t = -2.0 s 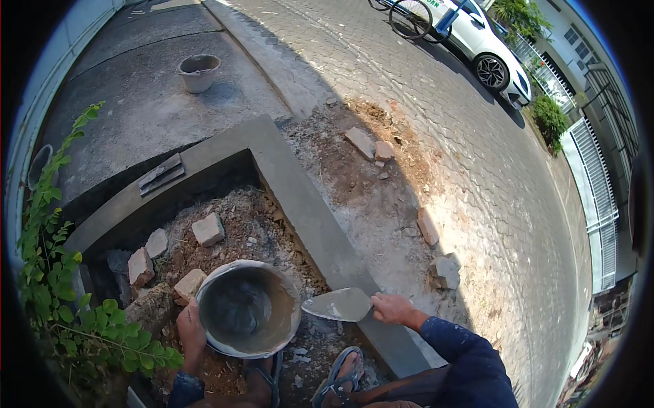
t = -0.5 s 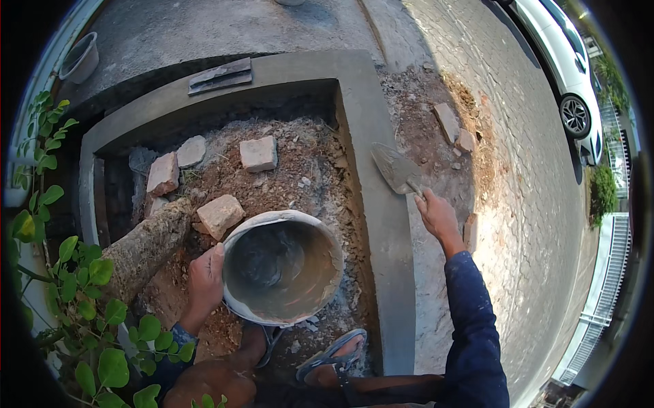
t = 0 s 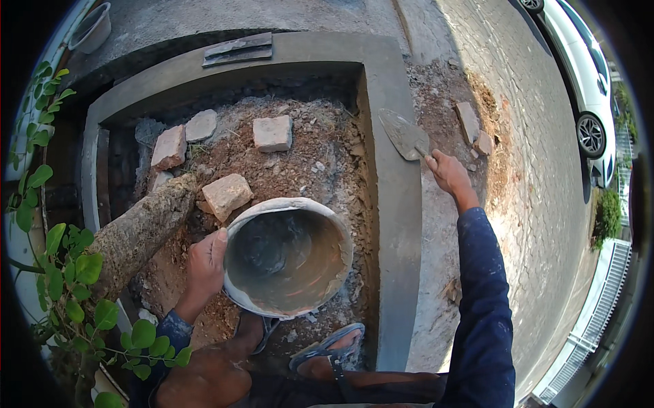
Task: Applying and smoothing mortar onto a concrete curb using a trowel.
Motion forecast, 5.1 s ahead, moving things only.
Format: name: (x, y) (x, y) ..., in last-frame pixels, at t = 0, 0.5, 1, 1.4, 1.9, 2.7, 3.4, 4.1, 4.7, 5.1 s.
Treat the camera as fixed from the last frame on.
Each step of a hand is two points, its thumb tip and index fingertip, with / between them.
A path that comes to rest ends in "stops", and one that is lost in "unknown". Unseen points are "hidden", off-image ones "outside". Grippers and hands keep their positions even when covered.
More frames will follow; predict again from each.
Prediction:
mortar-filled bucket: (287, 258) (286, 257) (286, 255) (287, 256) (291, 255) (284, 251) (276, 241) (284, 244) (287, 250) (289, 252)
metal trowel with wooden handle: (407, 138) (404, 113) (390, 104) (395, 87) (405, 104) (395, 221) (395, 287) (402, 264) (380, 304) (381, 262)
left hand: (222, 231)/(228, 241) (222, 230)/(227, 242) (223, 231)/(227, 244) (225, 234)/(228, 247) (225, 232)/(230, 244) (220, 222)/(228, 234) (216, 213)/(227, 217) (221, 213)/(230, 218) (225, 218)/(232, 225) (226, 219)/(235, 228)
right hand: (427, 158)/(434, 161) (422, 137)/(429, 140) (412, 122)/(418, 126) (410, 105)/(416, 109) (416, 129)/(423, 132) (419, 240)/(425, 243) (415, 310)/(417, 311) (434, 279)/(435, 274) (411, 311)/(411, 308) (414, 281)/(411, 277)

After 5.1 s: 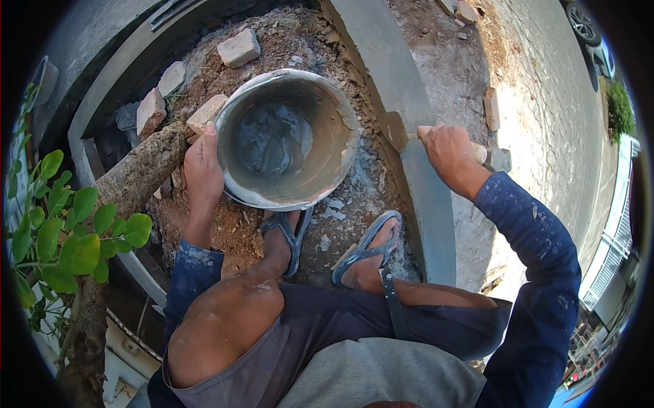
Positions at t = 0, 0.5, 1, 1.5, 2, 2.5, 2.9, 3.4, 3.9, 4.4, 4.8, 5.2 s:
mortar-filled bucket: (287, 139) (292, 136) (291, 138) (291, 139) (329, 130) (431, 125) (427, 144) (364, 192) (359, 199) (363, 202) (361, 200) (344, 183)
metal trowel with wooden handle: (394, 131) (373, 62) (361, 59) (408, 172) (434, 196) (401, 276) (404, 259) (413, 226) (389, 203) (344, 208) (336, 219) (394, 229)
left hand: (210, 124)/(226, 137) (214, 122)/(229, 138) (214, 123)/(228, 141) (216, 125)/(232, 142) (274, 82)/(283, 100) (433, 41)/(415, 50) (476, 63)/(452, 69) (368, 137)/(345, 148) (358, 168)/(322, 181) (368, 175)/(327, 187) (358, 166)/(321, 180) (323, 136)/(311, 152)
right hand: (436, 145)/(432, 140) (417, 83)/(415, 82) (405, 73)/(404, 73) (441, 178)/(440, 172) (439, 246)/(446, 238) (394, 320)/(399, 309) (401, 299)/(407, 288) (410, 278)/(416, 270) (398, 245)/(402, 238) (358, 243)/(361, 237) (365, 258)/(365, 245) (412, 271)/(416, 263)

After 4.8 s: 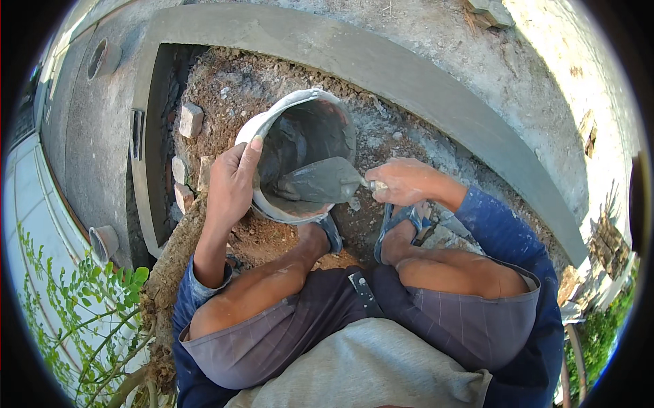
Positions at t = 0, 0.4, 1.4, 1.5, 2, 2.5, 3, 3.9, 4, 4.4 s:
mortar-filled bucket: (298, 156) (279, 154) (262, 161) (259, 162) (255, 164) (248, 167) (248, 170) (257, 161) stops
metal trowel with wooden handle: (325, 181) (392, 149) (467, 155) (465, 160) (384, 96) (462, 146) (357, 84) (407, 129) (377, 109) (461, 150)
left hand: (255, 139)/(251, 170) (216, 146)/(236, 156) (209, 160)/(230, 170) (208, 159)/(231, 169) (208, 159)/(232, 164) (203, 161)/(230, 164) (207, 159)/(233, 171) (208, 156)/(231, 156) stops
right hand: (381, 198)/(378, 184) (445, 182)/(446, 169) (506, 166)/(511, 167) (504, 166)/(511, 164) (413, 86)/(432, 79) (489, 145)/(504, 146) (383, 72)/(403, 62) (446, 133)/(463, 133) (418, 113)/(438, 114) (493, 155)/(504, 154)

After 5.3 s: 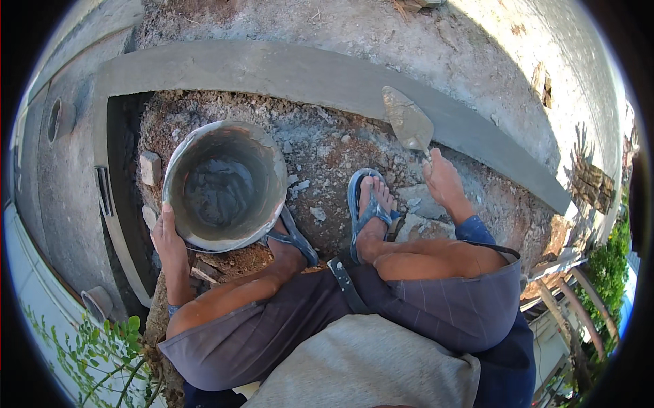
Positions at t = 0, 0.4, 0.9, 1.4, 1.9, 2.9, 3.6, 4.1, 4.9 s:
metal trowel with wooden handle: (409, 121) (396, 114) (386, 98) (370, 89) (336, 104) (380, 96) (391, 125) (409, 124) (418, 130)
left hand: (165, 205)/(180, 204) (163, 202)/(176, 198) (163, 203)/(177, 199) (161, 203)/(176, 201) (162, 200)/(177, 198) (161, 198)/(175, 196) (160, 194)/(175, 192) stops
right hand: (425, 162)/(433, 160) (415, 154)/(424, 152) (410, 136)/(419, 132) (404, 115)/(413, 112) (376, 124)/(384, 120) (404, 128)/(412, 127) (412, 161)/(419, 163) (421, 162)/(428, 165) (436, 170)/(444, 168)

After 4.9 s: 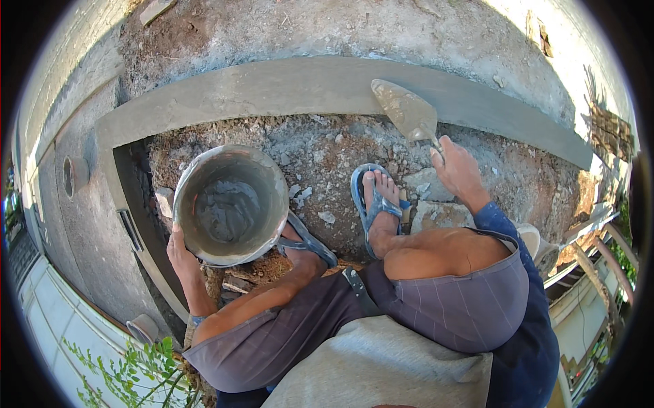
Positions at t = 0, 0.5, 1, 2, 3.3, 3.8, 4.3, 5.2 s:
mortar-filled bucket: (231, 205) (231, 206) (229, 205) (240, 202) (191, 158) (176, 197) (183, 190) (192, 193)
metal trowel with wooden handle: (408, 112) (350, 123) (436, 125) (262, 194) (485, 159) (479, 138) (459, 127) (404, 119)
left hand: (175, 225)/(189, 221) (175, 225)/(188, 220) (173, 225)/(189, 226) (198, 214)/(213, 232) (103, 220)/(95, 197) (92, 269)/(99, 247) (97, 271)/(102, 250) (108, 275)/(108, 250)
right hand: (435, 151)/(444, 147) (389, 158)/(392, 147) (465, 162)/(466, 151) (285, 166)/(287, 163) (506, 192)/(513, 185) (505, 173)/(509, 161) (482, 159)/(491, 151) (436, 157)/(443, 147)

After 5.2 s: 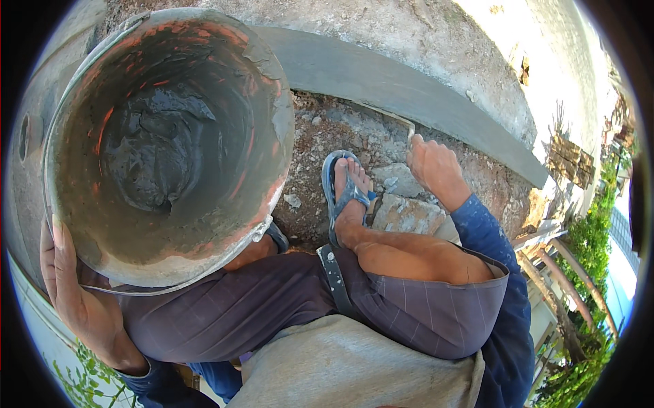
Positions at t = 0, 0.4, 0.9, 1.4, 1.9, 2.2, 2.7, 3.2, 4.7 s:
mortar-filled bucket: (169, 148) (165, 154) (159, 152) (167, 151) (170, 144) (175, 146) stops
metal trowel with wooden handle: (388, 113) (457, 142) (367, 109) (403, 137) (412, 134) (400, 124) (377, 117) (366, 117) (409, 121)
left hand: (57, 245)/(59, 211) (56, 241)/(57, 210) (61, 255)/(56, 218) (57, 217)/(65, 186) (51, 224)/(60, 195) (51, 211)/(62, 181) (59, 213)/(69, 184) (61, 208)/(73, 182) (58, 203)/(70, 180)
right hand: (414, 153)/(421, 145) (466, 170)/(471, 170) (398, 146)/(405, 145) (414, 176)/(417, 181) (421, 169)/(420, 178) (412, 162)/(412, 170) (396, 155)/(395, 166) (387, 153)/(387, 162) (425, 165)/(430, 165)

